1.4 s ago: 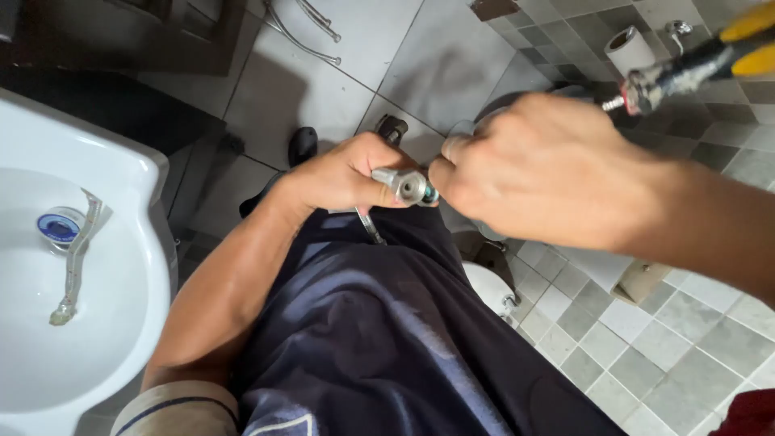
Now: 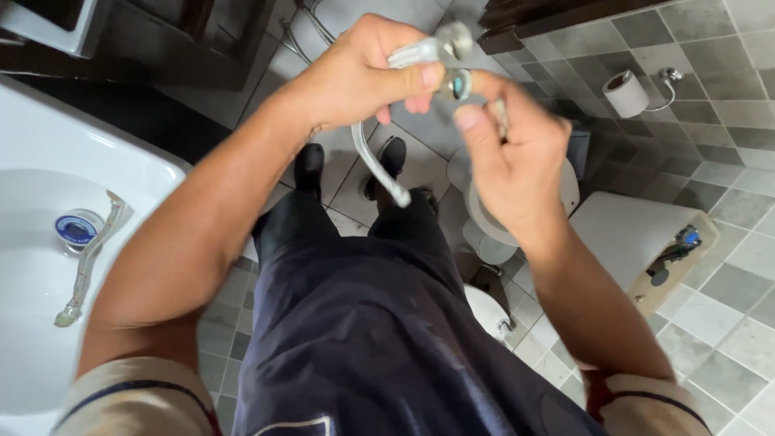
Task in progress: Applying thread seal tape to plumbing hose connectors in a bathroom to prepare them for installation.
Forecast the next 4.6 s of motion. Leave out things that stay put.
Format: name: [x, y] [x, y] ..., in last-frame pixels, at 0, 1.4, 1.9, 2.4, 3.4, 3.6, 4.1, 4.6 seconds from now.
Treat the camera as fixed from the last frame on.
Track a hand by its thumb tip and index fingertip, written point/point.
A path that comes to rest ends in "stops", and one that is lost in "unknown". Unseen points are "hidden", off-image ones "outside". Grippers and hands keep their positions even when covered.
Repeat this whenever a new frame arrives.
yellow and black screwdriver: hidden hidden hidden [519, 255] [514, 259] [520, 239] [498, 219] [469, 175]
white braided hose: [360, 133] [365, 144] [360, 199] [363, 208] [332, 223] [333, 223] [330, 227] hidden
short braided steel hose: [442, 85] [384, 222] [362, 230] [355, 232] [359, 244] [360, 248] [356, 252] [357, 255]
left hand: [446, 69]/[432, 95] [380, 181]/[399, 168] [409, 238]/[385, 239] [403, 246]/[373, 252] [406, 264]/[391, 267] [408, 268]/[378, 271] [399, 271]/[373, 276] [397, 280]/[389, 272]
right hand: [466, 108]/[456, 86] [407, 231]/[416, 207] [458, 194]/[438, 197] [415, 226]/[406, 221] [398, 245]/[401, 250] [407, 251]/[405, 249] [386, 255]/[402, 260] [379, 252]/[407, 251]

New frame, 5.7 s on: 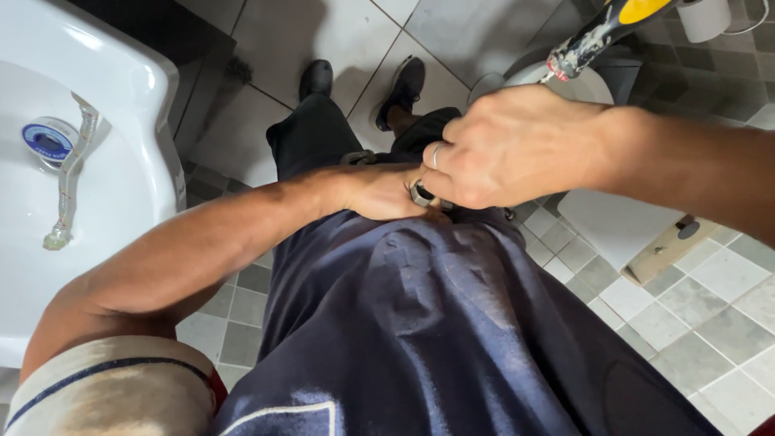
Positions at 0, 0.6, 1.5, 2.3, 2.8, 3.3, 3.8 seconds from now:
yellow and black screwdriver: [563, 64] [582, 72] [579, 60] [586, 69] [562, 73] [598, 123] [639, 156]
short braided steel hose: [406, 188] [411, 191] [419, 199] [427, 199] [427, 205] [429, 185] [430, 185]
left hand: [441, 216]/[417, 209] [437, 219]/[421, 205] [438, 230]/[434, 219] [442, 228]/[432, 213] [426, 214]/[416, 211] stops
right hand: [454, 157]/[458, 165] [450, 157]/[472, 173] [444, 179]/[469, 174] [455, 169]/[480, 181] [446, 204]/[483, 178] [469, 163]/[486, 168] [483, 167]/[484, 183]

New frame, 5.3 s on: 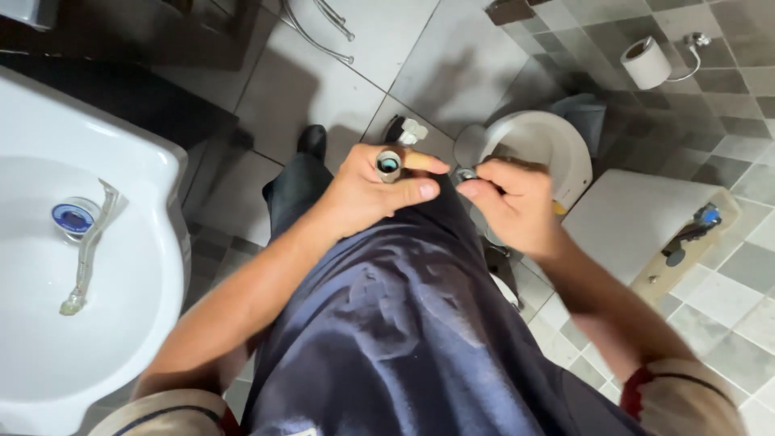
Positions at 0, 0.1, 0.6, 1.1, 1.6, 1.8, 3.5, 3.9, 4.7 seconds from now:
yellow and black screwdriver: [556, 208] [544, 205] [515, 209] [487, 213] [457, 218] hidden [402, 103] [409, 129] [449, 281]
white braided hose: [409, 133] [417, 138] [389, 147] [384, 176] [380, 160] [365, 132] [347, 147] [380, 152] [345, 190]
short braided steel hose: [387, 167] [398, 172] [376, 186] [375, 199] [377, 189] [365, 175] [375, 35] stops
small black rubber washer: [464, 177] [451, 182] [441, 186] [441, 203] [452, 182] [412, 212] hidden hidden [431, 253]
left hand: [441, 191]/[442, 170] [455, 202]/[455, 168] [440, 191]/[439, 192] [436, 205]/[427, 222] [420, 195]/[409, 208] [400, 164]/[406, 176] [369, 166]/[371, 165] [416, 184]/[414, 183] [410, 263]/[422, 243]
right hand: [460, 181]/[473, 192] [448, 184]/[457, 190] [447, 180]/[448, 176] [444, 197]/[449, 206] [457, 184]/[463, 176] [421, 191]/[427, 186] [364, 92]/[357, 89] [443, 150]/[443, 146] [434, 255]/[438, 245]

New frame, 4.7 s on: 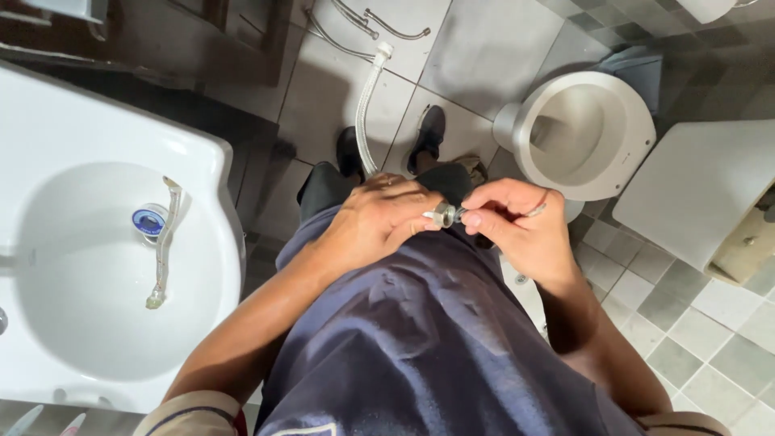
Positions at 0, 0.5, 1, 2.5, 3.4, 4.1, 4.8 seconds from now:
yellow and black screwdriver: [482, 240] [499, 209] [522, 169] [463, 164] [526, 179] [511, 138] [512, 154]
white braided hose: [366, 157] [360, 171] [395, 204] [393, 130] [378, 123] [429, 113] [327, 124]
small black rubber washer: [460, 214] [450, 210] [422, 203] [420, 98] [240, 125] hidden hidden
left hand: [437, 222]/[449, 203] [438, 224]/[445, 209] [427, 224]/[422, 218] [431, 136]/[429, 140] [302, 160]/[278, 151] [317, 91]/[265, 33] [490, 138]/[491, 99]
right hand: [464, 215]/[467, 206] [458, 206]/[454, 201] [441, 199]/[428, 204] [436, 124]/[423, 91] [516, 125]/[538, 51] [520, 111]/[539, 59] [531, 116]/[518, 100]

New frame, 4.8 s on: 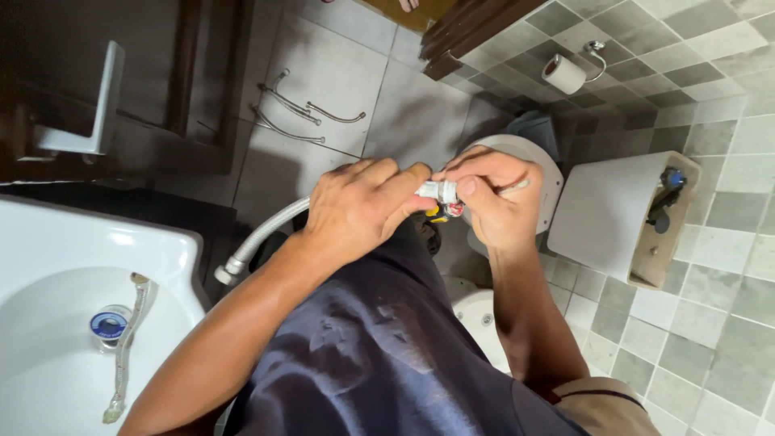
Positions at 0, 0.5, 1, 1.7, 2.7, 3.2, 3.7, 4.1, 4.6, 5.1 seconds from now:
yellow and black screwdriver: [451, 210] [427, 213] hidden hidden [340, 134] [324, 141] [320, 128] stops
white braided hose: [303, 206] [307, 216] [314, 245] [328, 230] hidden hidden hidden hidden [305, 292] [334, 145]
long braided steel hose: [283, 132] [283, 132] [283, 132] [283, 132] [283, 132] [283, 132] [283, 132] [283, 132] [301, 127] [355, 144]
left hand: [431, 201]/[427, 172] [432, 194]/[422, 170] [436, 230]/[411, 217] [441, 243]/[423, 230] unknown
right hand: [457, 181]/[446, 170] [464, 145]/[450, 167] [456, 216]/[455, 211] [445, 167]/[447, 208] [372, 145]/[368, 147] [352, 144]/[363, 144] [355, 176]/[357, 178] [330, 156]/[329, 142] [335, 142]/[332, 135] [399, 224]/[397, 223]

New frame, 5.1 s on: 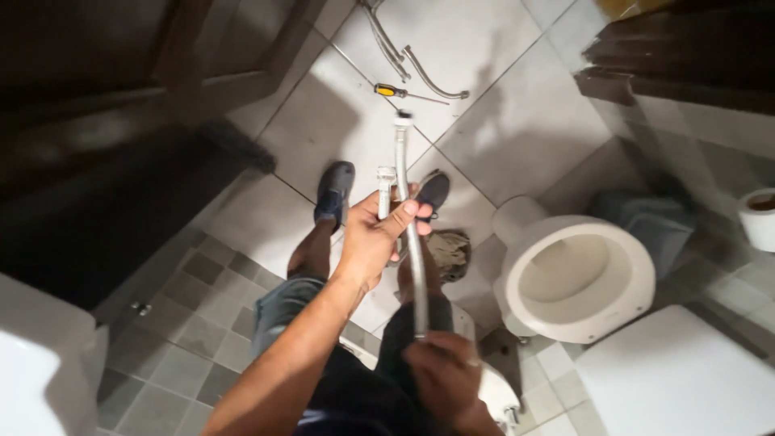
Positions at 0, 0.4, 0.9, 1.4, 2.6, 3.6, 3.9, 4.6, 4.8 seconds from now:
white braided hose: [384, 206] [390, 219] [398, 213] [397, 212] [412, 216] [347, 223] [341, 223] [342, 239] [342, 238]
long braided steel hose: [411, 230] [402, 249] [408, 240] [415, 213] [441, 207] [409, 108] [395, 70] hidden hidden
small black rubber washer: hidden [288, 90] [288, 90] [288, 90] [288, 90] [288, 90] [288, 90] [353, 151] [378, 175]
left hand: [414, 200]/[417, 195] [421, 217]/[425, 215] [430, 211]/[430, 211] [434, 208]/[429, 199] [451, 215]/[437, 205] [367, 220]/[370, 227] [365, 232]/[366, 227] [362, 248]/[372, 254] [374, 266]/[378, 258]
right hand: [410, 351]/[409, 348] [467, 169]/[462, 137] [456, 156]/[456, 127] [470, 163]/[466, 133] [500, 160]/[508, 148] [429, 134]/[421, 118] [407, 100]/[404, 83] [345, 156]/[349, 157] [387, 184]/[385, 179]

